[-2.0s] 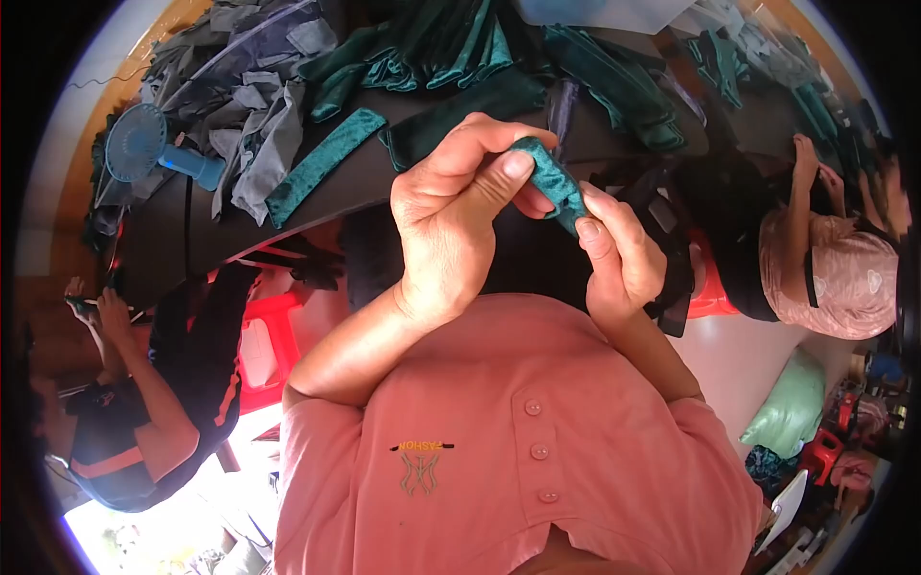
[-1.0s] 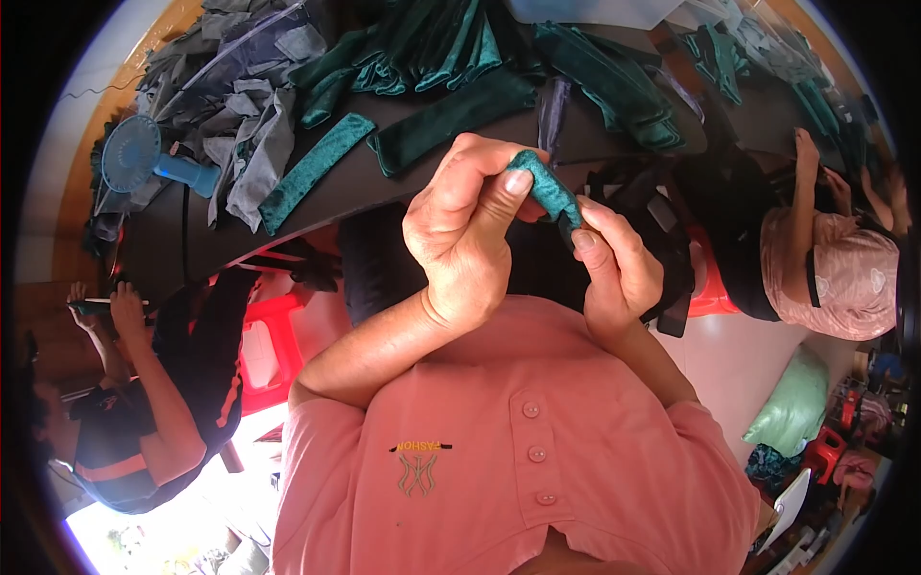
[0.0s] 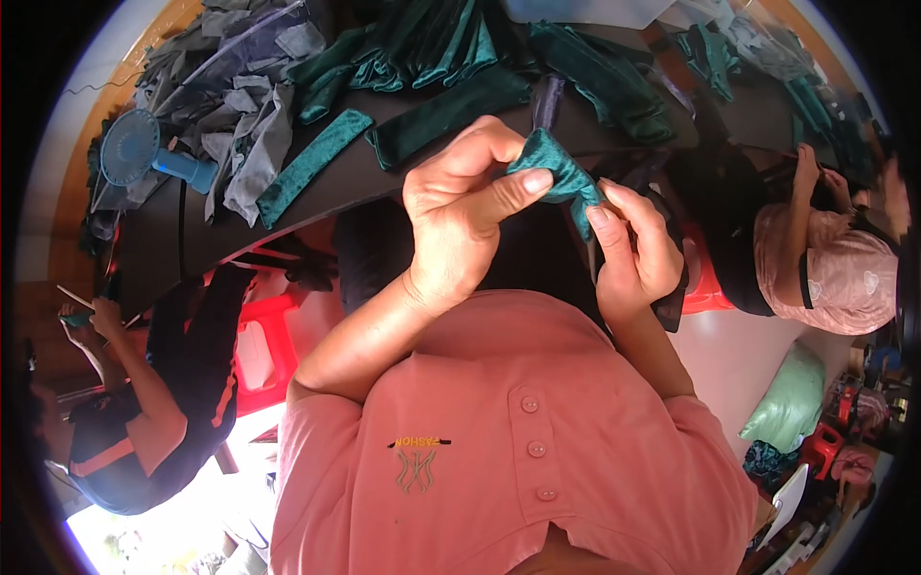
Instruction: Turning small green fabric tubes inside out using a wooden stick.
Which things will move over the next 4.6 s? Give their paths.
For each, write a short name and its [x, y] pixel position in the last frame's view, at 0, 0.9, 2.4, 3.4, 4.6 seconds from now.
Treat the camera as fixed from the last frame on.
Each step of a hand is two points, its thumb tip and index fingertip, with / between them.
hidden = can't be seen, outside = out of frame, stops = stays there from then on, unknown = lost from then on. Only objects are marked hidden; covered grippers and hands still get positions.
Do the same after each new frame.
wooden stick: [593, 256] hidden [616, 165] [534, 220] [525, 229]
green velvet fabric tube: [561, 172] [434, 177] hidden hidden hidden
green velvet fabric tube: [448, 114] [448, 114] [506, 98] [461, 107] [456, 115]
left hand: [541, 183]/[541, 164] [448, 191]/[469, 175] [481, 132]/[479, 117] [448, 122]/[444, 122] [443, 127]/[443, 126]
right hand: [598, 207]/[612, 188] [416, 52]/[407, 55] [615, 107]/[592, 143] [510, 190]/[512, 214] [501, 202]/[495, 225]

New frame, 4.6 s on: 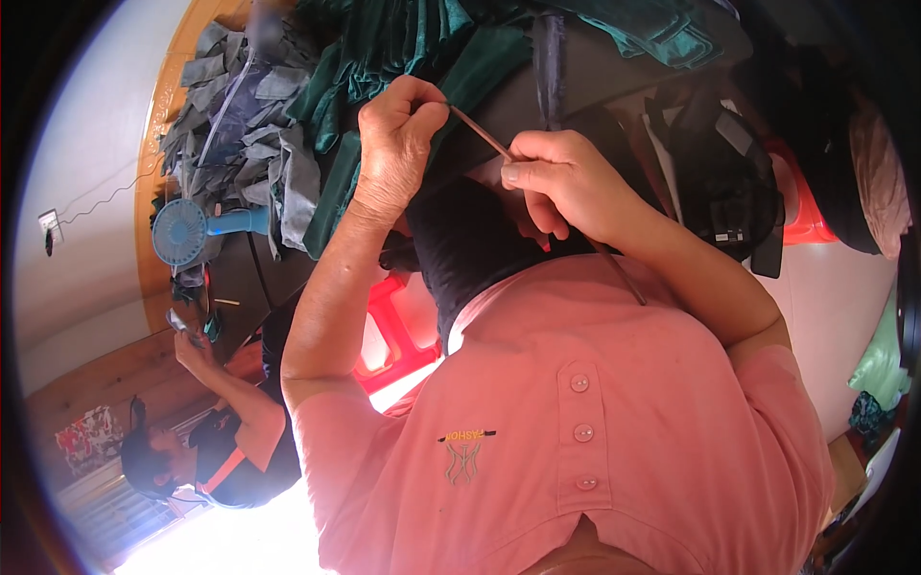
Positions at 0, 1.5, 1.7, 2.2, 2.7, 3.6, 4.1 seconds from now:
green velvet fabric tube: [472, 79] [476, 78] [469, 63] [456, 118] [479, 144] [505, 177] [506, 185]
left hand: [438, 109]/[440, 106] [456, 127]/[451, 119] [498, 161]/[490, 143] [479, 137]/[484, 135] [436, 152]/[427, 83] [458, 160]/[471, 131] [461, 166]/[460, 135]
right hand: [514, 170]/[519, 192] [508, 139]/[509, 164] [508, 115]/[507, 128] [522, 145]/[505, 113] [568, 158]/[556, 135] [575, 186]/[558, 148] [583, 182]/[558, 148]

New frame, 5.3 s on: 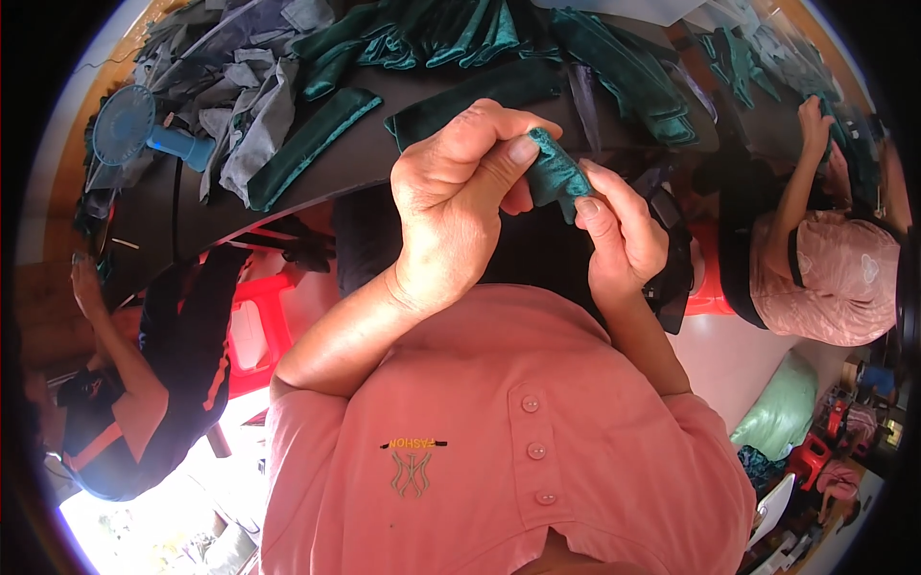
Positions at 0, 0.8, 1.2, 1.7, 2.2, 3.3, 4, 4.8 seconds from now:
wooden stick: hidden hidden hidden [633, 97] [597, 98] [516, 205] [530, 206] [530, 196]
green velvet fabric tube: [557, 171] [555, 188] [544, 179] [529, 169] [549, 174] [426, 151] [420, 140] [407, 83]
left hand: [528, 145]/[549, 136] [534, 137]/[549, 140] [513, 122]/[530, 118] [506, 107]/[525, 107] [527, 128]/[538, 117] [419, 143]/[386, 149] [404, 137]/[386, 126] [394, 124]/[394, 119]
right hand: [581, 199]/[590, 170] [571, 205]/[571, 191] [574, 203]/[571, 191] [583, 156]/[599, 127] [545, 121]/[559, 105] [512, 211]/[506, 196] [510, 169]/[500, 154] [512, 175]/[497, 138]

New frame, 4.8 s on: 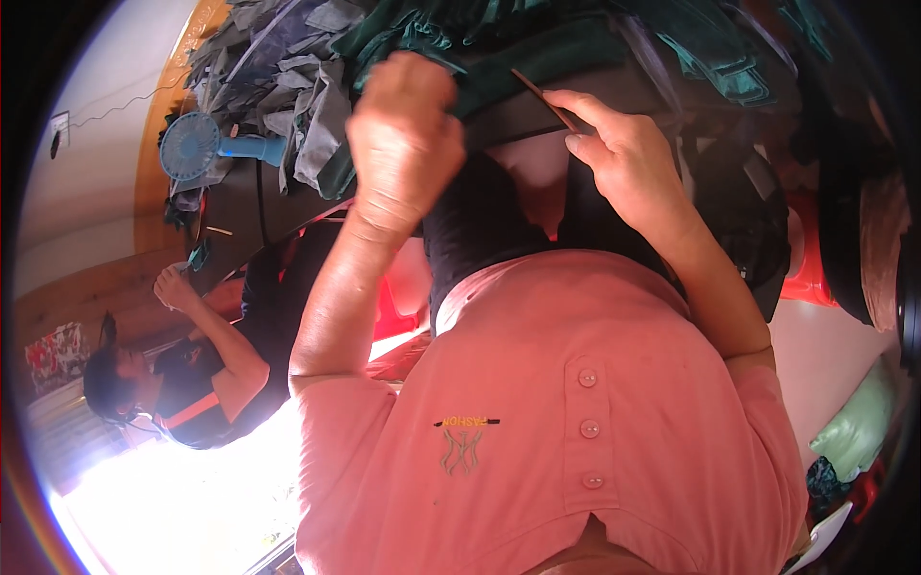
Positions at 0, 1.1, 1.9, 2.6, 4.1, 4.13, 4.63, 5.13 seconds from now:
wooden stick: [600, 165] [590, 188] hidden hidden hidden hidden hidden hidden
green velvet fabric tube: [443, 65] [503, 102] [545, 133] [565, 160] [571, 196] [568, 193] [578, 204] [574, 211]
left hand: [443, 106]/[438, 102] [489, 116]/[485, 110] [509, 127]/[508, 111] [506, 118]/[526, 98] [539, 149]/[540, 128] [536, 146]/[535, 127] [567, 155]/[568, 135] [565, 163]/[553, 152]
right hand: [578, 144]/[557, 105] [572, 179]/[550, 143] [577, 167]/[563, 116] [596, 176]/[584, 145] [605, 203]/[589, 181] [602, 202]/[590, 178] [604, 211]/[600, 199] [603, 205]/[599, 210]

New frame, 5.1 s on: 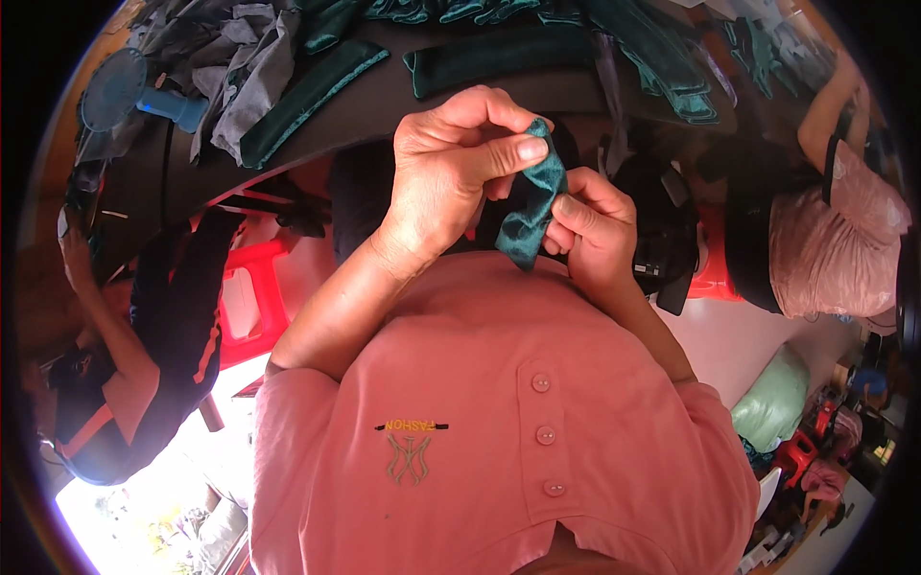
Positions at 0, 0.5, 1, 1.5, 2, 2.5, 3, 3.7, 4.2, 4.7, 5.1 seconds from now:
wooden stick: hidden hidden hidden outside [311, 21] [594, 23] [599, 146] [557, 176] [547, 160] [568, 91] hidden
green velvet fabric tube: [535, 197] [548, 165] [518, 100] [355, 102] [309, 88] hidden hidden hidden hidden hidden hidden
green velvet fabric tube: [498, 59] [498, 59] [498, 59] [498, 59] [498, 59] [498, 59] [534, 46] [535, 49] [534, 50] [538, 11] [541, 47]
left hand: [542, 146]/[533, 134] [548, 129]/[544, 101] [514, 99]/[518, 84] [354, 170]/[372, 169] [265, 141]/[260, 158] [244, 113]/[228, 116] [488, 64]/[485, 60] [472, 58]/[471, 54] [483, 47]/[477, 47] [502, 35]/outside [499, 25]/outside
right hand: [559, 196]/[551, 201] [565, 185]/[560, 183] [545, 77]/[531, 32] outside [340, 30]/[340, 32] outside [589, 107]/[567, 148] [551, 141]/[539, 174] [529, 112]/[517, 150] [569, 88]/[550, 117] [565, 110]/[546, 128]

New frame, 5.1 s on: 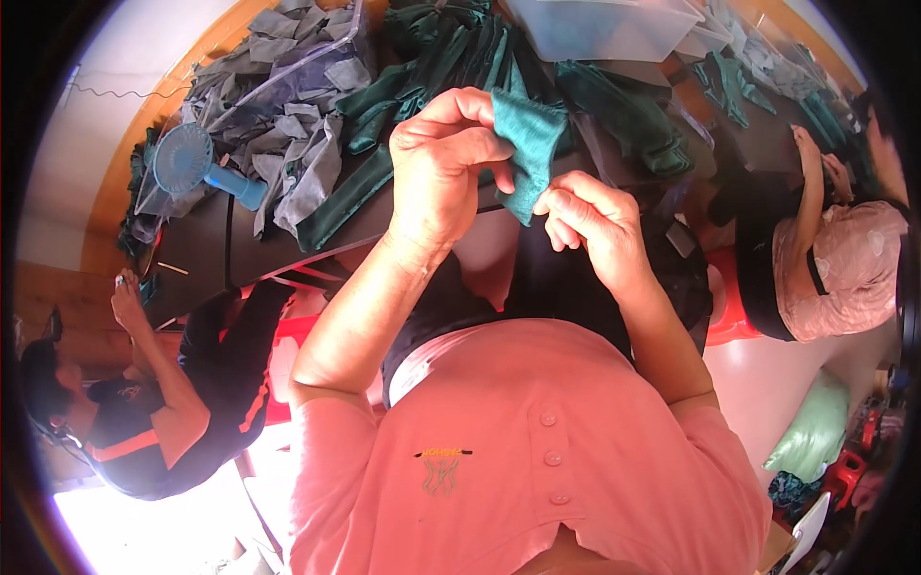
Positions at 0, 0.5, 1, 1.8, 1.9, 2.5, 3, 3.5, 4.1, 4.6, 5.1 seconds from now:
green velvet fabric tube: [528, 151] [532, 165] [543, 184] [530, 208] [531, 205] [537, 209] [532, 226] [536, 215] [539, 238] [538, 232] [531, 232]
left hand: [496, 137]/[508, 113] [498, 178]/[505, 136] [510, 158]/[530, 137] [516, 159]/[527, 148] [506, 152]/[515, 139] [516, 157]/[525, 148] [527, 164]/[526, 144] [527, 165]/[529, 150] [544, 178]/[550, 171] [534, 170]/[540, 166] [532, 173]/[536, 168]
right hand: [556, 196]/[545, 212] [564, 191]/[560, 177] [575, 204]/[577, 186] [561, 218]/[555, 199] [563, 217]/[558, 197] [566, 229]/[562, 192] [563, 231]/[550, 202] [564, 240]/[556, 197] [571, 251]/[560, 206] [566, 240]/[553, 205] [562, 234]/[551, 207]

